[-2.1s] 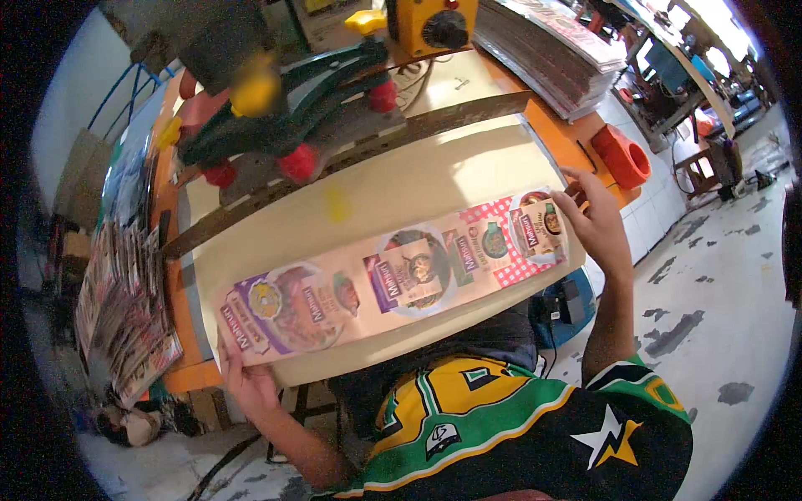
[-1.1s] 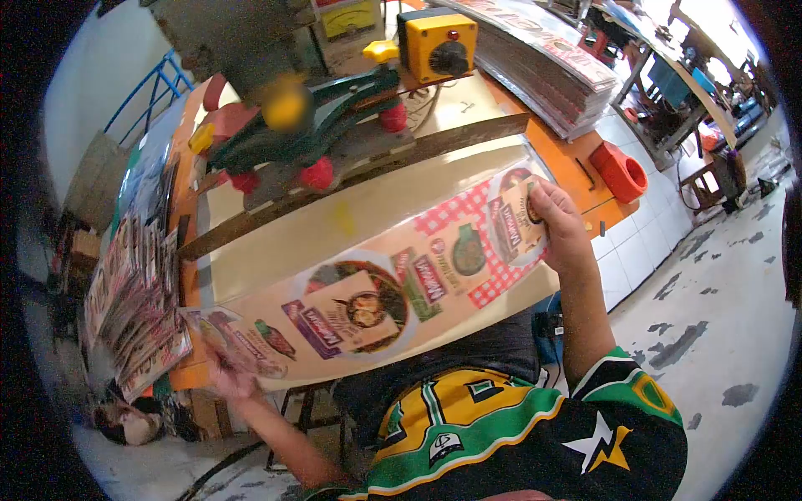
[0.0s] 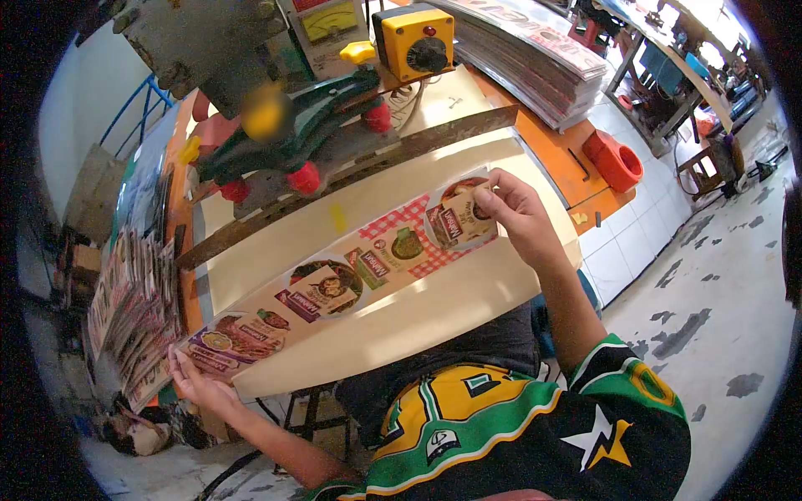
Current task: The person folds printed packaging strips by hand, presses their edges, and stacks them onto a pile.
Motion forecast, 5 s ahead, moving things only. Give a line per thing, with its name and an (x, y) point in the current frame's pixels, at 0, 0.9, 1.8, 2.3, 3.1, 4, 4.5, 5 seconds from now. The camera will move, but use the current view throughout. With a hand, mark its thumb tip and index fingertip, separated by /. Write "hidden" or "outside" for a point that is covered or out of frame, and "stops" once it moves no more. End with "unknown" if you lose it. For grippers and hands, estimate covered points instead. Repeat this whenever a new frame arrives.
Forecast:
long printed Mahsuri packaging strip: (341, 278) (369, 319) (376, 317) (342, 332) (404, 326) (364, 243) (351, 259) (359, 256)
left hand: (178, 356)/(173, 347) (409, 224)/(402, 216) (418, 223)/(411, 223) (400, 237)/(391, 244) (349, 336)/(343, 331) (192, 298)/(196, 295) (194, 303)/(202, 300) (225, 295)/(237, 292)
right hand: (481, 192)/(475, 195) (426, 237)/(426, 240) (423, 247)/(414, 238) (418, 262)/(413, 256) (510, 220)/(500, 216) (558, 158)/(549, 149) (551, 154)/(553, 165) (417, 196)/(413, 183)

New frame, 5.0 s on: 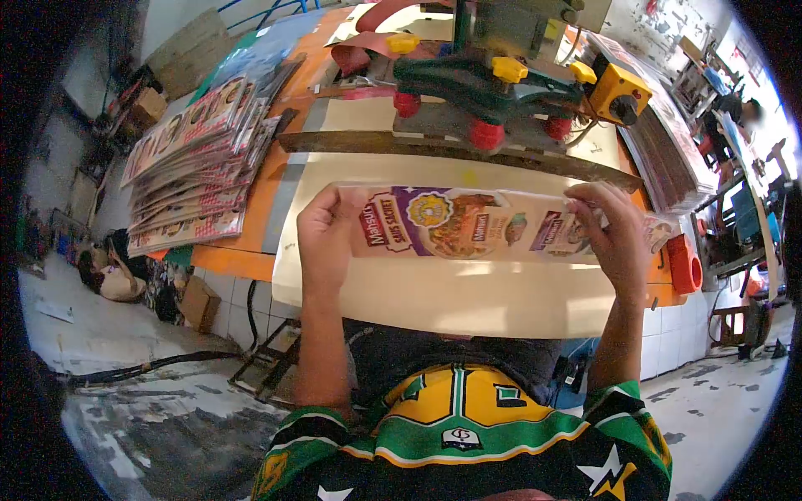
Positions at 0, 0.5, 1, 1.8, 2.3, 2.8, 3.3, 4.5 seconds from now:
long printed Mahsuri packaging strip: (520, 227) (524, 259) (530, 257) (584, 207) (588, 212) (460, 221) (470, 228) (484, 236)
left hand: (358, 190)/(367, 194) (382, 185)/(397, 189) (390, 184)/(402, 194) (405, 185)/(403, 169) (395, 187)/(395, 185) (227, 209)/(232, 203) (230, 202)/(232, 198) (622, 232)/(616, 220)
right hand: (578, 207)/(579, 195) (465, 182)/(461, 161) (395, 168)/(394, 154) (399, 183)/(405, 165) (412, 172)/(424, 156) (587, 202)/(595, 197) (625, 206)/(613, 221) (597, 240)/(588, 223)

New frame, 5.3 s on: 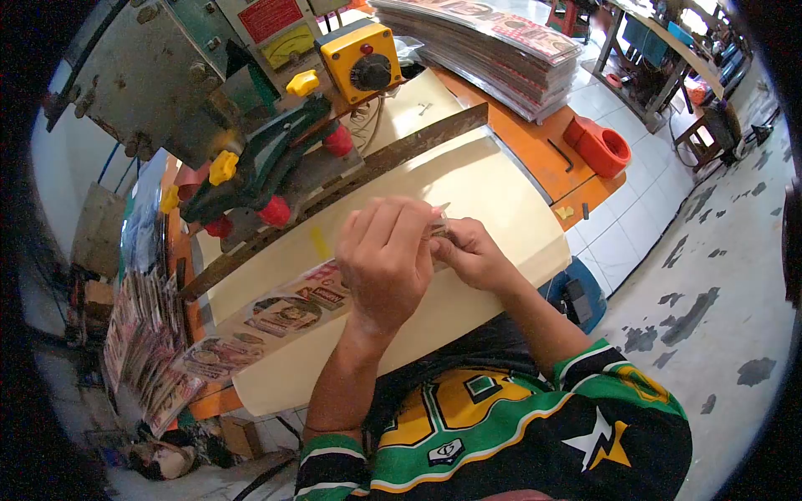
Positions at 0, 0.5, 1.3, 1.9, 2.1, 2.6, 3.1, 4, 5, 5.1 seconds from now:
long printed Mahsuri packaging strip: (313, 298) (300, 314) (271, 339) (271, 344) (274, 338) (271, 346) (247, 364) (297, 323) (343, 304) (336, 313)
left hand: (427, 219)/(428, 213) (432, 228)/(418, 222) (430, 248)/(410, 244) (428, 252)/(409, 243) (423, 246)/(402, 239) (426, 249)/(409, 246) (436, 272)/(419, 271) (421, 253)/(424, 239) (241, 296)/(268, 289) (163, 346)/(168, 342)
right hand: (429, 245)/(414, 246) (423, 254)/(408, 247) (416, 272)/(407, 262) (415, 269)/(406, 262) (414, 265)/(405, 258) (417, 266)/(410, 262) (421, 278)/(405, 268) (411, 278)/(396, 264) (402, 306)/(374, 289) (441, 303)/(412, 285)

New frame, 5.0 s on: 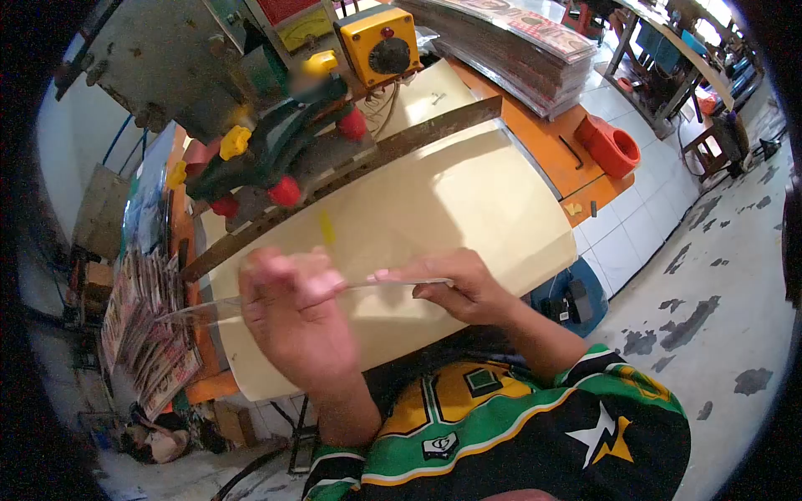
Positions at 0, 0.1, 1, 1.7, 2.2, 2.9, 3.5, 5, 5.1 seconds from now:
long printed Mahsuri packaging strip: (351, 287) (343, 297) (506, 183) (434, 247) (409, 251) (382, 266) (384, 274) (360, 299) (359, 299)
left hand: (247, 273)/(276, 267) (162, 325)/(167, 320) (154, 335)/(151, 318) (233, 355)/(224, 335) (243, 380)/(242, 379) (241, 369)/(237, 350) (233, 378)/(227, 364) (236, 365)/(227, 344) (235, 365)/(228, 345)
right hand: (410, 293)/(383, 274) (449, 291)/(421, 272) (671, 174)/(657, 162) (593, 156)/(576, 156) (559, 153)/(545, 156) (552, 152)/(537, 153) (562, 149)/(546, 147) (339, 251)/(333, 237) (340, 250)/(333, 237)

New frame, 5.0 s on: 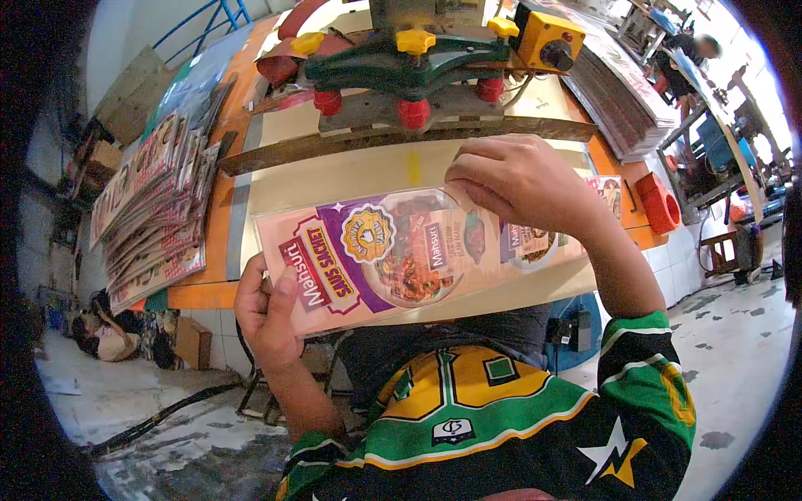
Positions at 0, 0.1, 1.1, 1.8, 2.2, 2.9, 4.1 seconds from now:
long printed Mahsuri packaging strip: (476, 240) (477, 240) (477, 229) (471, 228) (470, 229) (473, 238) (466, 261)
left hand: (287, 272)/(279, 247) (285, 273)/(279, 248) (291, 267)/(285, 245) (293, 269)/(288, 252) (286, 268)/(282, 248) (299, 254)/(267, 228) (350, 250)/(327, 217)
right hand: (467, 189)/(466, 174) (469, 189)/(466, 174) (467, 169)/(477, 168) (471, 124)/(510, 154) (481, 196)/(470, 173) (474, 225)/(476, 218) (480, 265)/(488, 257)

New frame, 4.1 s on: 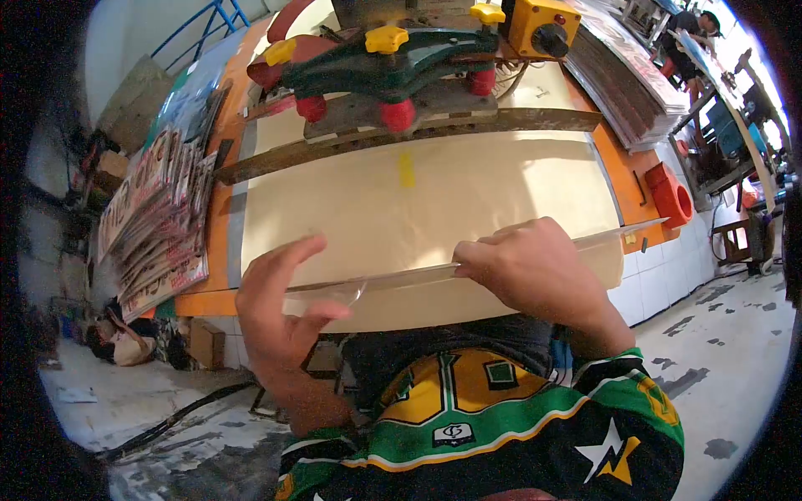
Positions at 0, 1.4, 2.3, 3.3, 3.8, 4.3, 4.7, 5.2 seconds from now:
long printed Mahsuri packaging strip: (457, 268) (453, 271) (457, 294) (447, 239) (508, 222) (434, 203) (414, 212) (415, 212)
left hand: (324, 270)/(303, 235) (376, 268)/(371, 269) (138, 314)/(142, 321) (309, 267)/(304, 245) (315, 267)/(312, 263) (226, 244)/(234, 238) (218, 265)/(221, 256) (215, 269)/(219, 260)
right hand: (472, 272)/(481, 264) (479, 267)/(482, 264) (482, 293)/(482, 282) (523, 227)/(531, 208) (645, 198)/(670, 170) (598, 177)/(579, 176) (584, 172)/(566, 169) (583, 180)/(569, 176)

